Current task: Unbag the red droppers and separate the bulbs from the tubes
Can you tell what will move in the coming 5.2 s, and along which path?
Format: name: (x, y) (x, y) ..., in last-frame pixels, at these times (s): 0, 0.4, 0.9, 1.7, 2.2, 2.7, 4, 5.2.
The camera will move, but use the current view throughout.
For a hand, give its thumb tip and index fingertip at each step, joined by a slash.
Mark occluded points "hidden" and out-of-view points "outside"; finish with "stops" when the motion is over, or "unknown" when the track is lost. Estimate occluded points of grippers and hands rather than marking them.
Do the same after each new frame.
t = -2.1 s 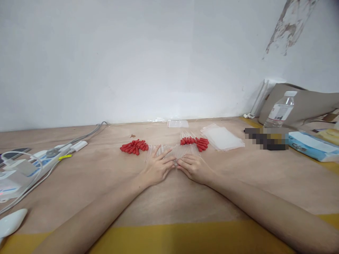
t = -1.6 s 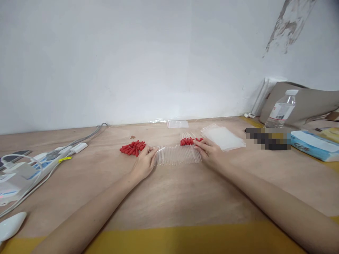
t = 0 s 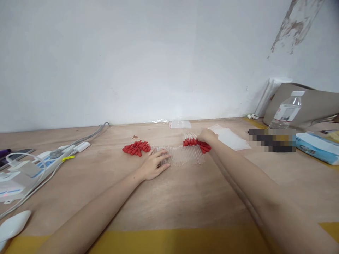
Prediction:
red rubber bulb: (195, 143) (195, 139) (187, 163) (186, 167) (188, 169) (213, 136) hidden hidden
clear glass tube: hidden (187, 133) (177, 163) (178, 167) (178, 169) (164, 151) hidden hidden
red rubber bulb: hidden hidden hidden hidden hidden hidden (195, 142) (185, 169)
left hand: (169, 164)/(172, 156) (166, 159)/(168, 145) (175, 164)/(178, 162) (176, 169)/(178, 170) (172, 170)/(175, 171) (163, 154)/(168, 147) (168, 166)/(173, 157) (179, 168)/(181, 167)
right hand: (199, 140)/(200, 138) (191, 137)/(192, 137) (183, 166)/(180, 157) (188, 169)/(182, 166) (196, 169)/(185, 166) (206, 136)/(207, 135) (200, 140)/(200, 139) (185, 169)/(182, 168)

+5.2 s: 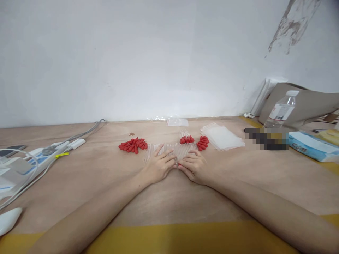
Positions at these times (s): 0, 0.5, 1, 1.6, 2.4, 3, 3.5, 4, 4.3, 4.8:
red rubber bulb: (181, 166) (181, 171) (183, 170) (211, 138) (204, 138) hidden hidden hidden hidden hidden
clear glass tube: (172, 164) (172, 170) (174, 170) (161, 147) (164, 150) hidden hidden hidden hidden hidden
red rubber bulb: hidden hidden hidden (192, 140) (192, 140) (194, 138) (179, 157) (177, 163) (180, 163) (182, 166)
clear glass tube: hidden hidden hidden hidden hidden (189, 133) (170, 151) (169, 161) (172, 162) (173, 165)
left hand: (175, 165)/(177, 164) (174, 169)/(177, 170) (174, 170)/(177, 170) (160, 151)/(166, 144) (169, 160)/(169, 150) (167, 160)/(169, 153) (167, 157)/(170, 146) (172, 163)/(173, 162) (170, 162)/(169, 164) (171, 165)/(170, 167)
right hand: (180, 166)/(178, 165) (181, 171)/(177, 167) (186, 172)/(179, 169) (209, 140)/(208, 137) (203, 137)/(203, 137) (192, 139)/(193, 141) (184, 158)/(181, 156) (176, 165)/(173, 158) (178, 164)/(176, 160) (182, 167)/(183, 166)

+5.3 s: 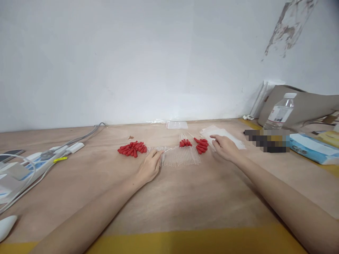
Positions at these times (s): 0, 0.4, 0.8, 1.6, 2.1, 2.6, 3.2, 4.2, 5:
red rubber bulb: (216, 140) (212, 146) (210, 150) hidden hidden (211, 150) stops
red rubber bulb: hidden hidden (189, 143) (191, 141) (187, 147) (180, 166) (179, 169) (213, 144) (203, 135)
clear glass tube: hidden hidden hidden (186, 136) (176, 141) (170, 164) (170, 167) (168, 149) (170, 156)
left hand: (160, 156)/(164, 152) (163, 158)/(168, 156) (170, 165)/(172, 156) (169, 165)/(171, 157) (168, 161)/(170, 148) (171, 165)/(173, 164) (172, 167)/(171, 169) (163, 158)/(169, 150) (174, 166)/(175, 154)
right hand: (212, 142)/(209, 138) (211, 147)/(210, 146) (210, 142)/(209, 142) (189, 141)/(191, 145) (192, 149)/(189, 148) (178, 169)/(176, 160) (179, 170)/(177, 167) (216, 144)/(215, 140) (201, 138)/(201, 139)

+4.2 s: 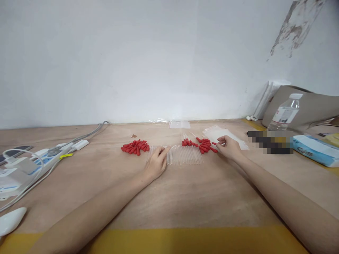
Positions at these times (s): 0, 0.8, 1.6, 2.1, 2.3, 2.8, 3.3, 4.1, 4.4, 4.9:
red rubber bulb: (216, 144) (205, 135) hidden hidden hidden hidden hidden hidden hidden hidden
red rubber bulb: hidden hidden (196, 134) (183, 162) (182, 165) (182, 168) (183, 168) (212, 140) (213, 142) (206, 139)
clear glass tube: hidden hidden (187, 129) (174, 162) (173, 163) (174, 167) (174, 167) (172, 147) (178, 149) hidden
left hand: (165, 156)/(171, 149) (176, 165)/(177, 153) (172, 161)/(174, 146) (175, 164)/(178, 162) (176, 164)/(177, 164) (174, 167)/(176, 169) (173, 167)/(175, 169) (166, 155)/(173, 146) (174, 153)/(180, 150) (178, 167)/(179, 154)
right hand: (218, 144)/(217, 140) (203, 137)/(203, 138) (195, 134)/(196, 135) (183, 164)/(180, 161) (180, 166)/(178, 163) (181, 170)/(179, 167) (185, 169)/(179, 167) (209, 142)/(208, 136) (208, 143)/(208, 144) (203, 140)/(201, 140)

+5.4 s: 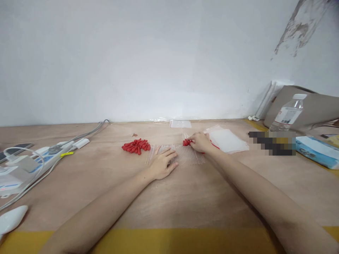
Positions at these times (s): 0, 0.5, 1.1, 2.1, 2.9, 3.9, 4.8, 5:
red rubber bulb: (192, 140) (195, 134) (184, 159) (186, 163) (213, 138) hidden hidden hidden
clear glass tube: (187, 136) (186, 135) (173, 157) (177, 162) (176, 145) hidden hidden hidden
red rubber bulb: hidden hidden hidden hidden hidden (187, 141) (189, 158) (189, 161)
clear glass tube: hidden hidden hidden hidden hidden (184, 136) (179, 158) (179, 160)
left hand: (178, 164)/(179, 155) (176, 162)/(177, 150) (174, 159)/(177, 157) (178, 164)/(181, 163) (172, 149)/(177, 146) (181, 165)/(184, 154) (180, 158)/(181, 155) (180, 159)/(181, 158)
right hand: (191, 142)/(187, 141) (197, 134)/(193, 133) (191, 161)/(186, 159) (185, 164)/(182, 162) (211, 139)/(211, 139) (184, 139)/(190, 142) (191, 160)/(190, 159) (185, 165)/(183, 155)

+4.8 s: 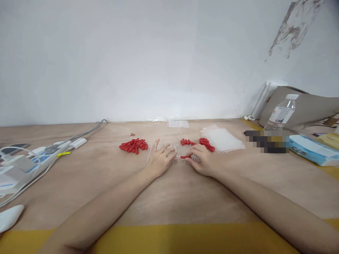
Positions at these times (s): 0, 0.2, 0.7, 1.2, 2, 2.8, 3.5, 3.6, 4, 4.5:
red rubber bulb: (185, 157) (185, 160) (184, 164) (185, 166) (216, 141) hidden hidden hidden hidden hidden
clear glass tube: (176, 157) (176, 159) (175, 163) (177, 166) (152, 147) (148, 152) hidden hidden hidden hidden
red rubber bulb: hidden hidden hidden hidden (193, 144) (193, 140) (190, 141) (190, 149) (185, 163) (188, 166)
clear glass tube: hidden hidden hidden hidden hidden hidden (180, 136) (179, 147) (177, 163) (179, 166)
left hand: (177, 157)/(178, 154) (177, 158)/(178, 157) (178, 164)/(176, 166) (176, 167)/(175, 168) (150, 151)/(154, 146) (149, 144)/(150, 142) (160, 145)/(161, 136) (169, 152)/(172, 142) (178, 164)/(179, 163) (176, 167)/(177, 168)
right hand: (187, 159)/(187, 157) (181, 164)/(180, 154) (183, 166)/(182, 164) (188, 166)/(183, 165) (215, 142)/(215, 142) (189, 138)/(193, 142) (189, 139)/(189, 142) (188, 150)/(188, 151) (183, 165)/(181, 161) (189, 167)/(184, 166)

